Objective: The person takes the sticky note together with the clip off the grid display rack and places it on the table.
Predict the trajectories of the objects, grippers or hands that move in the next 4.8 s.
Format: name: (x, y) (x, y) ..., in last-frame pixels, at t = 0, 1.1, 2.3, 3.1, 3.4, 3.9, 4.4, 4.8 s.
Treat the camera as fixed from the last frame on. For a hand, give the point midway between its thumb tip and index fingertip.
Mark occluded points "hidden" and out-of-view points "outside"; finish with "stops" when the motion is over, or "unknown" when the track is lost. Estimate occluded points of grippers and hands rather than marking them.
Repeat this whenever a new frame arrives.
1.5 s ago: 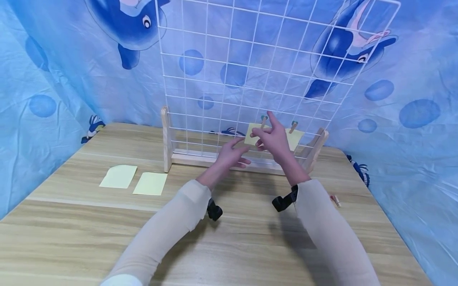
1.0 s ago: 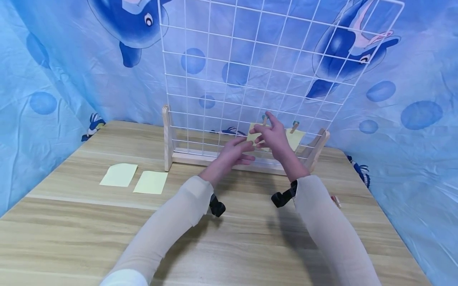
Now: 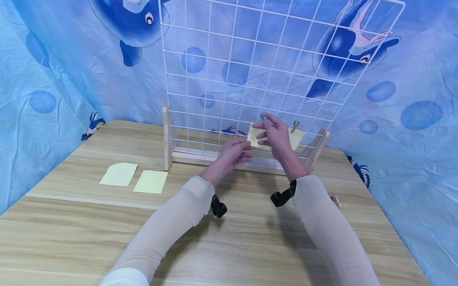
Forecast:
pale yellow sticky note: (258, 136) (258, 140) (241, 146) (220, 157) (207, 161) (194, 170) (189, 178) (188, 181)
small wooden clip with blue tip: (264, 119) (266, 119) (267, 126) (274, 152) (276, 162) (282, 172) (304, 185) (312, 194)
left hand: (247, 143) (246, 148) (225, 154) (203, 164) (190, 170) (177, 178) (172, 185) (170, 187)
right hand: (259, 116) (260, 117) (262, 124) (268, 151) (272, 160) (278, 174) (301, 186) (310, 194)

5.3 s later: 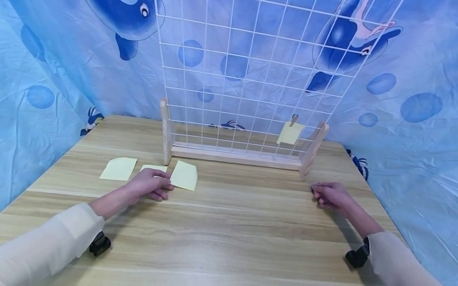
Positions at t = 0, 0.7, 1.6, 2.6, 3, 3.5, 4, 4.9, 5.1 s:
left hand: (165, 181) (163, 179) (193, 171) (253, 152) (267, 142) (279, 138) (280, 136) (279, 138) (278, 141)
right hand: (311, 188) (314, 185) (300, 174) (292, 146) (296, 127) (292, 116) stops

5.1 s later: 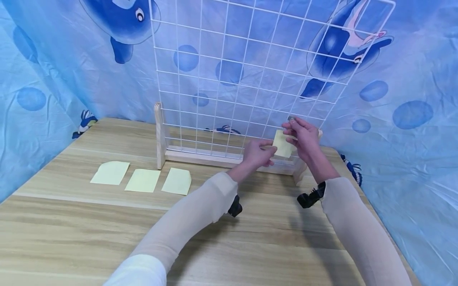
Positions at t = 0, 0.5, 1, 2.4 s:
pale yellow sticky note: (283, 144) (275, 147) (261, 152) (215, 181)
small wooden clip with green tip: (291, 121) (294, 123) (294, 134) (292, 189)
left hand: (272, 145) (263, 150) (250, 155) (202, 184)
right hand: (287, 118) (290, 120) (289, 133) (289, 189)

